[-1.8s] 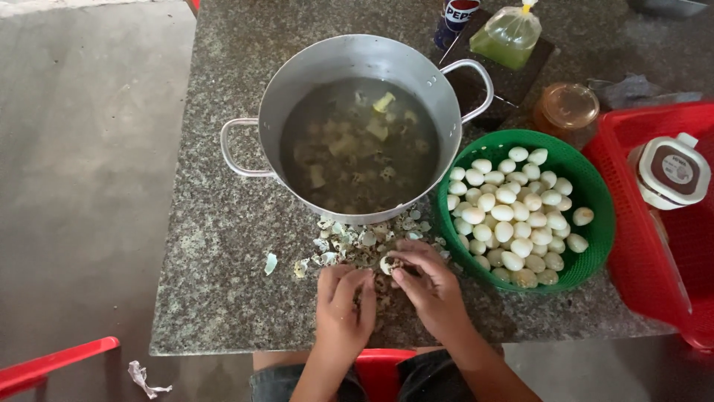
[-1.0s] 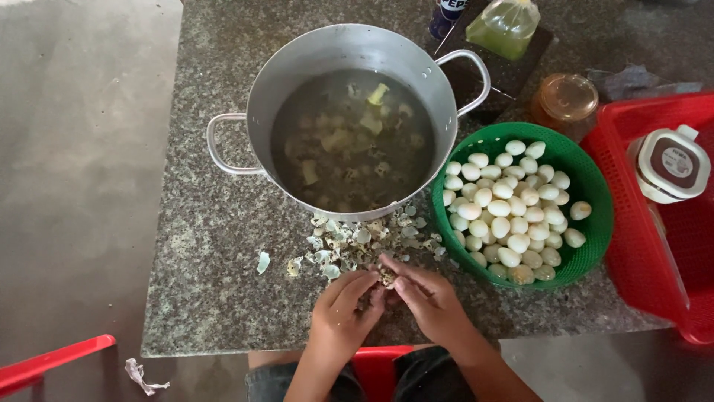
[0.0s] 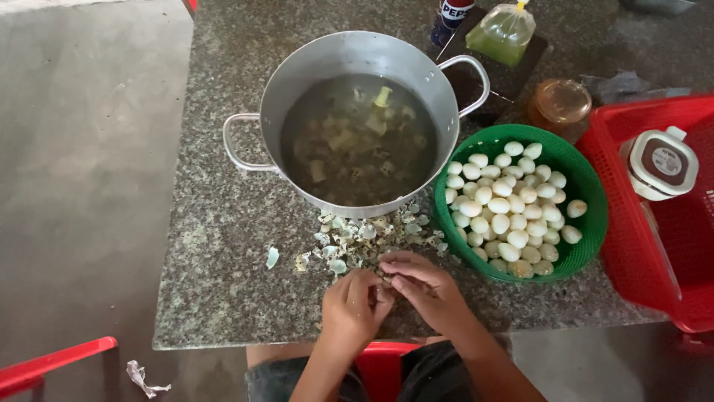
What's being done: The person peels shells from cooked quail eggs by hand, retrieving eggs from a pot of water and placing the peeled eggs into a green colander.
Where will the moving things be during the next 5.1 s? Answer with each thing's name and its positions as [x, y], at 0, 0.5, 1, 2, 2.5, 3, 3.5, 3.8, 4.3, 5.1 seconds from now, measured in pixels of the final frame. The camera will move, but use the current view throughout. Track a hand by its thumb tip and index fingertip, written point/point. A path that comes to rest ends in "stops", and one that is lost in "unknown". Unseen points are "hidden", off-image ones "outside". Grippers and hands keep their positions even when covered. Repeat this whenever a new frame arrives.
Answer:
quail egg: [385, 279] [387, 278] [395, 275] [389, 288] [379, 295] [380, 290] [379, 287] [382, 284] [378, 286] [379, 290]
left hand: [386, 283]/[380, 284] [371, 276]/[372, 270] [384, 278]/[384, 266] [375, 292]/[380, 282] [369, 304]/[375, 287] [370, 295]/[377, 279] [369, 292]/[368, 283] [370, 291]/[370, 286] [366, 297]/[370, 291] [371, 305]/[374, 295]
right hand: [394, 284]/[382, 265] [393, 280]/[383, 267] [393, 280]/[389, 263] [384, 299]/[385, 277] [373, 301]/[376, 275] [379, 301]/[376, 280] [383, 296]/[374, 281] [383, 295]/[382, 276] [380, 297]/[378, 278] [384, 295]/[380, 281]

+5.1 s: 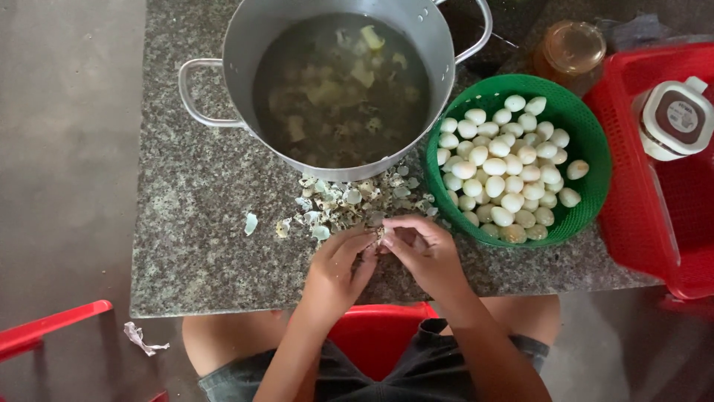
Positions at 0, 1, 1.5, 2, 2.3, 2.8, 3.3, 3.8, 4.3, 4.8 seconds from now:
quail egg: [383, 234] [388, 242] [389, 238] [391, 242] [387, 237] [415, 234] [415, 187] [415, 130] [415, 59] [468, 256]
left hand: [374, 249]/[377, 238] [349, 244]/[353, 232] [387, 258]/[375, 246] [394, 259]/[383, 245] [388, 252]/[379, 238] [385, 255]/[375, 239] [399, 262]/[386, 235] [399, 261]/[386, 235] [393, 260]/[385, 239] [393, 264]/[387, 249]
right hand: [387, 239]/[383, 226] [387, 246]/[383, 231] [400, 236]/[390, 225] [396, 231]/[384, 223] [389, 247]/[380, 225] [423, 245]/[416, 222] [389, 123]/[381, 116] [412, 125]/[389, 117] [423, 63]/[409, 28] [466, 241]/[439, 226]

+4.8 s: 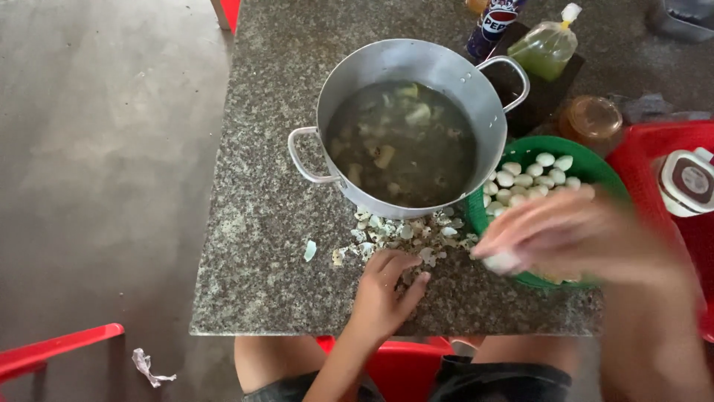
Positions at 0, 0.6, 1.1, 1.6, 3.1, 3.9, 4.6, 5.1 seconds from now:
quail egg: [502, 260] [480, 242] [460, 262] [440, 283] [386, 276] stops
red plastic basket: [672, 212] [672, 212] [672, 212] [672, 212] [672, 212] [672, 212] [672, 212] [679, 184]
left hand: [425, 276]/[419, 262] [397, 272]/[389, 250] [397, 282]/[388, 262] [383, 278]/[376, 257] [390, 287]/[382, 273] stops
right hand: [500, 246]/[475, 235] [463, 271]/[453, 258] [429, 295]/[417, 274] [443, 298]/[442, 279] [510, 268]/[493, 267] [610, 118]/[630, 111] [624, 111]/[629, 117] [633, 100]/[649, 63]

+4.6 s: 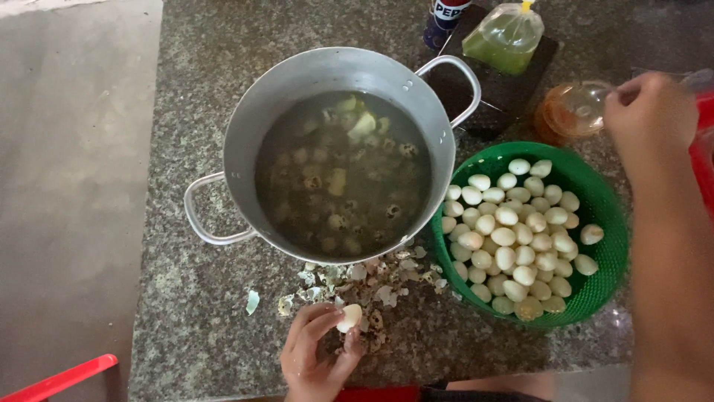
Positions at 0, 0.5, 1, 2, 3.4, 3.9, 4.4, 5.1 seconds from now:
quail egg: [349, 317] [346, 322] [347, 329] hidden outside hidden hidden hidden
clear jar of orange seasoning: [569, 115] [569, 115] [581, 100] [446, 346] [529, 249] [601, 90] [590, 92] [597, 98]
clear round jar lid: [585, 106] hidden hidden [604, 78] stops
red plastic basket: [703, 151] [693, 158] [681, 167] [685, 181] stops
left hand: [356, 330]/[343, 315] [353, 335]/[340, 319] [355, 340]/[339, 324] [422, 310]/[437, 296] outside/[407, 394] unknown
right hand: [615, 94]/[621, 100] [621, 87]/[638, 42] [551, 123]/[611, 65] [416, 356]/[423, 251] [502, 296]/[556, 200] [580, 97]/[598, 102] [550, 109]/[633, 68] [393, 186]/[355, 147]

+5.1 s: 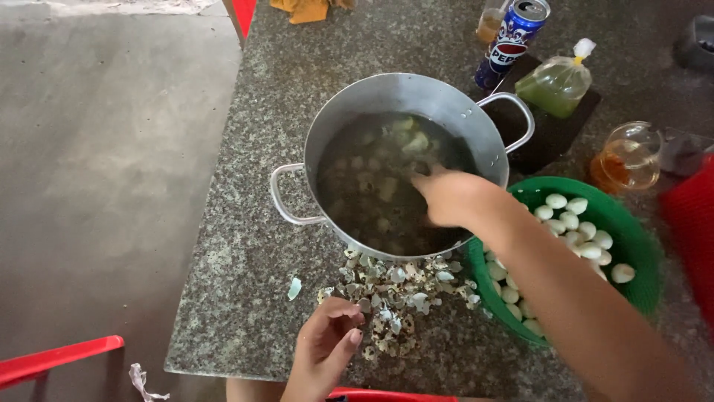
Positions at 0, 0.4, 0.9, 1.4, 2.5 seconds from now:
quail egg: hidden [431, 188] [436, 239] [454, 255] [439, 264]
left hand: [355, 326]/[362, 314] [358, 332]/[364, 319] [435, 269]/[437, 250] [439, 268]/[454, 244] [434, 283]/[429, 276]
right hand: [438, 210]/[405, 172] [429, 203]/[406, 167] [438, 252]/[433, 222] [442, 275]/[451, 249] [444, 282]/[449, 251]

